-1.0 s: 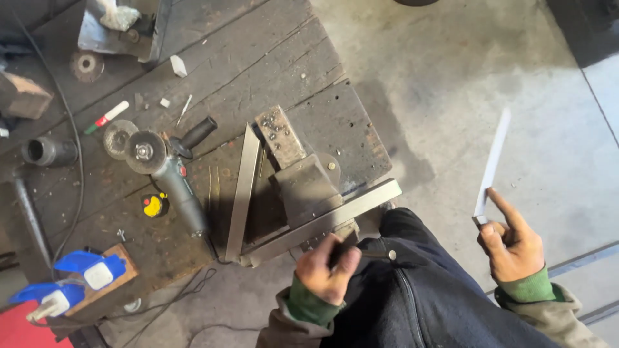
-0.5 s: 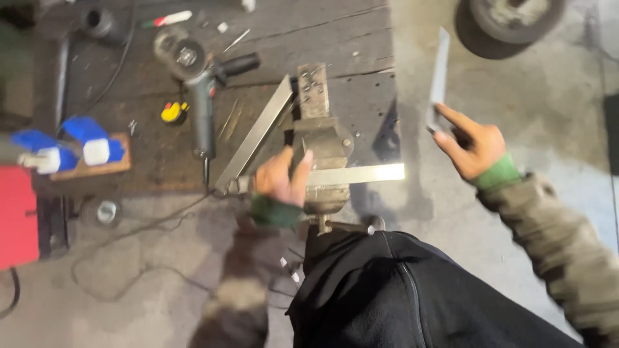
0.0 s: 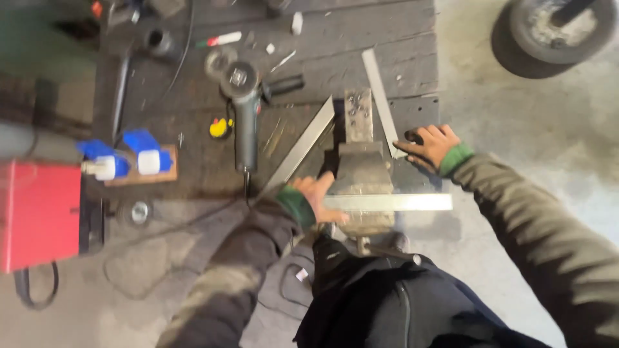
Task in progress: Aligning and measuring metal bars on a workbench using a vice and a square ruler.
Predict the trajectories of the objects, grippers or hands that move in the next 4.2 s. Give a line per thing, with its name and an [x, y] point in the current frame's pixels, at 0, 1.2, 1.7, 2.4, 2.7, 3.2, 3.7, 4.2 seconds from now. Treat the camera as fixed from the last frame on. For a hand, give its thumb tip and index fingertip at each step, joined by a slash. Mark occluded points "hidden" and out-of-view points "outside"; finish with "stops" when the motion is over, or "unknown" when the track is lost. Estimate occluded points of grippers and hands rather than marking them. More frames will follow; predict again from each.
metal square ruler: [385, 114] [400, 91] stops
square steel tube bar: [368, 203] [365, 175] [369, 178] [389, 167] [383, 170] [380, 173] [381, 176] [376, 175]
vice handle rod: [385, 252] [385, 252] [377, 210] [392, 212] [394, 209] [412, 210] [361, 224] [416, 216]
left hand: [344, 218]/[327, 179] [335, 191]/[315, 165] [332, 193]/[312, 168] [350, 173]/[329, 163] [347, 170]/[341, 170] [345, 175]/[330, 167] [346, 174]/[333, 167] [339, 179]/[323, 167]
right hand: [409, 152]/[401, 137] [402, 210]/[408, 202] [375, 212]/[385, 202] [396, 217]/[400, 209] [321, 234]/[328, 211] [411, 252]/[388, 228] [329, 224]/[336, 209] [391, 241]/[409, 225]

